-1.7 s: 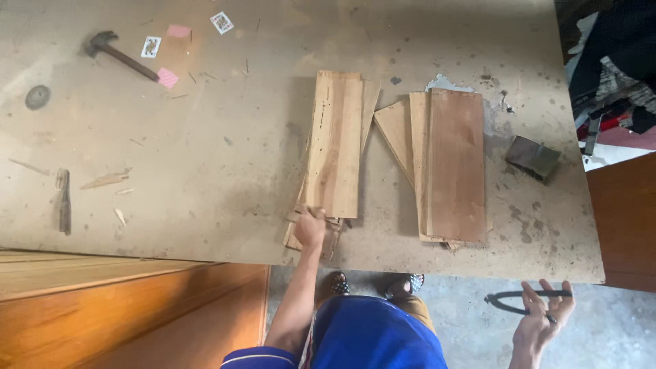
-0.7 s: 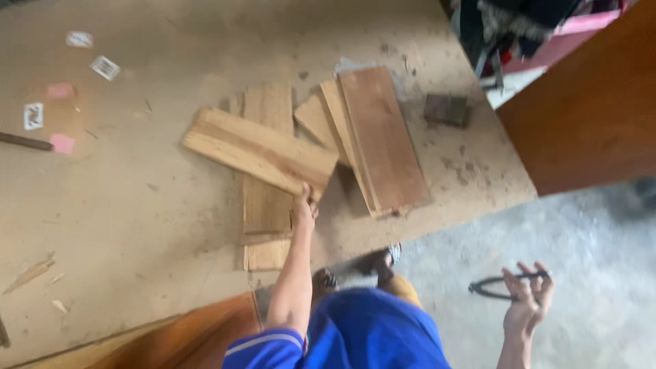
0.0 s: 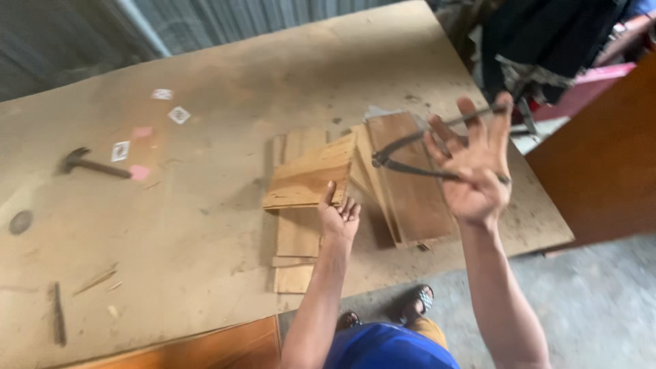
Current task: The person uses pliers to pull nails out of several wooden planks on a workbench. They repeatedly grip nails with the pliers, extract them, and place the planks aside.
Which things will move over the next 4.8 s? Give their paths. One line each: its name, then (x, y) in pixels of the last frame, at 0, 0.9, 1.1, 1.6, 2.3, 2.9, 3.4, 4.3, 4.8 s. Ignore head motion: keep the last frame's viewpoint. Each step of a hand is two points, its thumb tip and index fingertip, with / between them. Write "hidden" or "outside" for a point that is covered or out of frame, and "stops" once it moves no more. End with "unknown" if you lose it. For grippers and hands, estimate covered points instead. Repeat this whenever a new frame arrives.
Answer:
black metal pincer pliers: (430, 152) (359, 124) (351, 124) (346, 93) (296, 93) (133, 127) (135, 132) (117, 122) (77, 134)
light wooden plank with a dark streak: (312, 178) (294, 173) (295, 174) (290, 185) (266, 182) (192, 207) (171, 218) (147, 235) (152, 240)
left hand: (334, 183)/(336, 200) (310, 172)/(317, 196) (312, 172)/(319, 195) (305, 169)/(310, 178) (235, 221)/(259, 214) (127, 142)/(148, 168) (85, 163)/(93, 175) (76, 187)/(101, 195) (86, 184)/(98, 203)
right hand: (461, 173)/(503, 96) (375, 138)/(404, 49) (369, 92)/(365, 64) (362, 48)/(357, 50) (288, 66)/(285, 63) (121, 128)/(115, 120) (159, 111)/(166, 103) (133, 86)/(108, 38) (67, 101)/(21, 70)

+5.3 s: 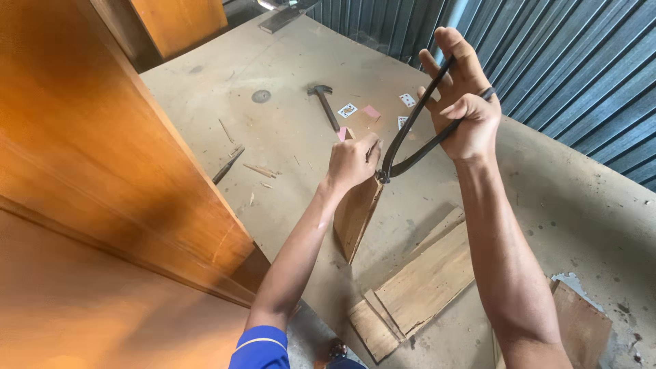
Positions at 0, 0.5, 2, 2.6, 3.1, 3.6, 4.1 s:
black metal pincer pliers: (426, 126) (426, 133) (417, 232) (415, 146) (380, 140) (373, 134) (404, 117)
light wooden plank with a dark streak: (356, 203) (358, 204) (354, 199) (344, 197) (346, 197) (349, 204) (355, 201)
left hand: (378, 142)/(371, 151) (380, 143)/(376, 151) (357, 114)/(360, 120) (332, 119)/(334, 121) (301, 150)/(311, 142) (303, 148)/(315, 158) (345, 138)/(336, 167)
right hand: (455, 117)/(445, 39) (451, 111)/(433, 61) (441, 275)/(437, 276) (453, 152)/(475, 143) (417, 139)/(435, 128) (410, 123)/(431, 108) (427, 114)/(410, 48)

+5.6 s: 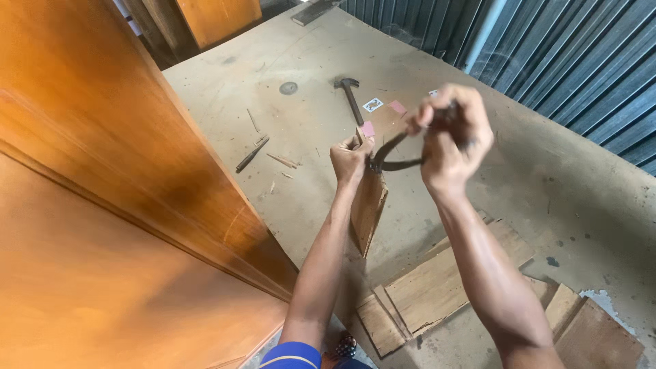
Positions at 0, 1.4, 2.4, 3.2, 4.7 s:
black metal pincer pliers: (412, 146) (434, 152) (432, 228) (458, 337) outside
light wooden plank with a dark streak: (368, 200) (364, 193) (421, 184) (467, 296) (476, 307)
left hand: (370, 142)/(366, 153) (357, 143)/(358, 150) (340, 213)/(343, 203) (352, 231)/(343, 203) (389, 265)/(390, 274)
right hand: (432, 131)/(431, 100) (485, 147)/(511, 130) (436, 191)/(436, 197) (500, 325)/(498, 331) (515, 356)/(500, 354)

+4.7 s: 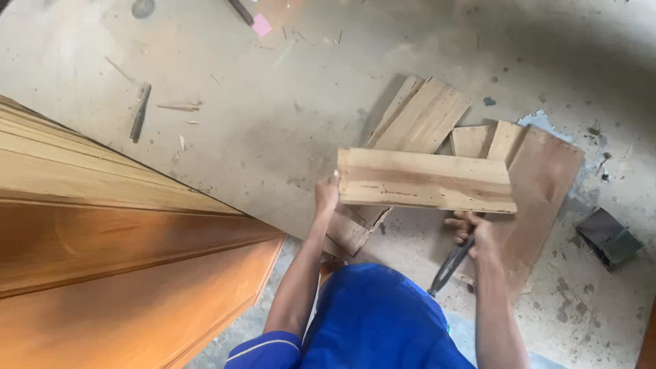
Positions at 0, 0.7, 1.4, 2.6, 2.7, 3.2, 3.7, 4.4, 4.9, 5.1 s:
black metal pincer pliers: (451, 264) (424, 237) (417, 178) (357, 191) (354, 190) (350, 178) (357, 181) (368, 184) (362, 186) (357, 189)
light wooden plank with a dark streak: (425, 181) (407, 186) (402, 146) stops
left hand: (334, 177)/(338, 186) (328, 231)/(336, 237) (320, 165)/(321, 166) (292, 180)/(291, 185) (292, 183)/(291, 186) (329, 187)/(325, 183) (340, 196)/(334, 192) stops
right hand: (467, 210)/(455, 213) (432, 197)/(432, 202) (430, 171)/(434, 163) (352, 203)/(372, 175) (350, 198)/(369, 173) (340, 167)/(352, 172) (363, 163)/(371, 155) (367, 189)/(394, 152) (366, 196)/(388, 162) (361, 197)/(361, 173)

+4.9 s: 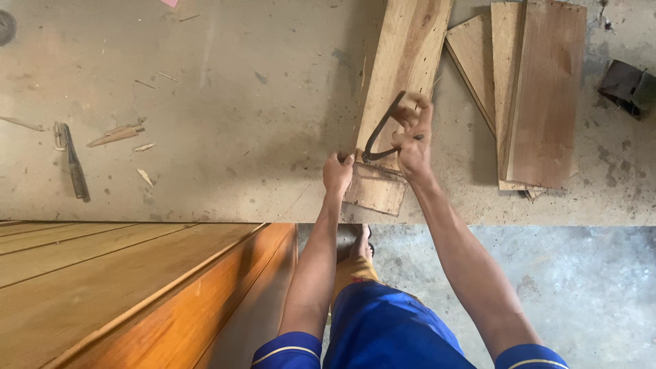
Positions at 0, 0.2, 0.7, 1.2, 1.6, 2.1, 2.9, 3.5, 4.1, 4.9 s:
black metal pincer pliers: (387, 133) (381, 140) (381, 137) (371, 122) (393, 120) (443, 159) (447, 183) (407, 155) (454, 144) (427, 147)
left hand: (352, 157)/(341, 156) (353, 157)/(342, 157) (352, 158)/(344, 160) (353, 162)/(343, 163) (353, 159)/(341, 162) (301, 150)/(302, 151) (305, 157)/(308, 157) (340, 158)/(349, 167) (349, 167)/(351, 174) (357, 156)/(349, 165)
right hand: (394, 143)/(410, 92) (386, 147)/(379, 119) (378, 118)/(372, 124) (361, 95)/(364, 101) (403, 78)/(403, 88) (478, 130)/(473, 137) (499, 158)/(496, 164) (439, 139)/(462, 92) (485, 138)/(526, 83) (423, 152)/(448, 94)

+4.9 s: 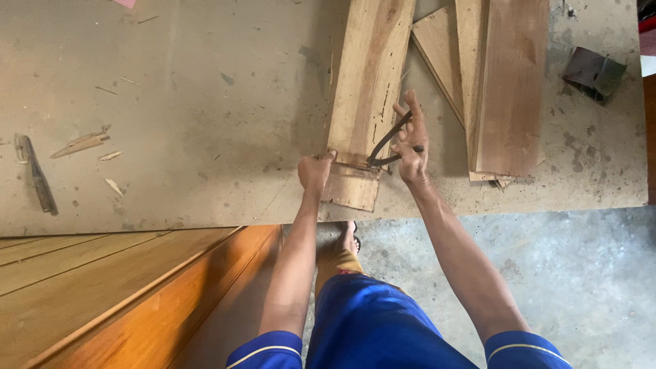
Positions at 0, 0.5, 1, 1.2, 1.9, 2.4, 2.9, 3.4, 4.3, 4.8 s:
black metal pincer pliers: (395, 145) (377, 154) (363, 161) (383, 149) (406, 95) (466, 70) outside (530, 113) (569, 96) (569, 96)
light wooden plank with a dark streak: (372, 70) (371, 71) (372, 65) (372, 66) (371, 67) (372, 72) (372, 72) (372, 72) (396, 66) (503, 86)
left hand: (332, 155)/(324, 164) (333, 155)/(324, 163) (333, 156)/(325, 163) (332, 156)/(324, 163) (329, 158)/(321, 164) (344, 148)/(344, 156) (369, 157)/(372, 159) (307, 156)/(314, 174) (369, 141)/(362, 147) (328, 154)/(324, 159)
right hand: (391, 151)/(412, 91) (391, 145)/(399, 112) (376, 153)/(376, 143) (385, 142)/(386, 144) (386, 87)/(386, 82) (432, 106)/(428, 100) (460, 119)/(469, 109) (413, 126)/(418, 117) (412, 113)/(415, 104) (509, 138)/(510, 142)

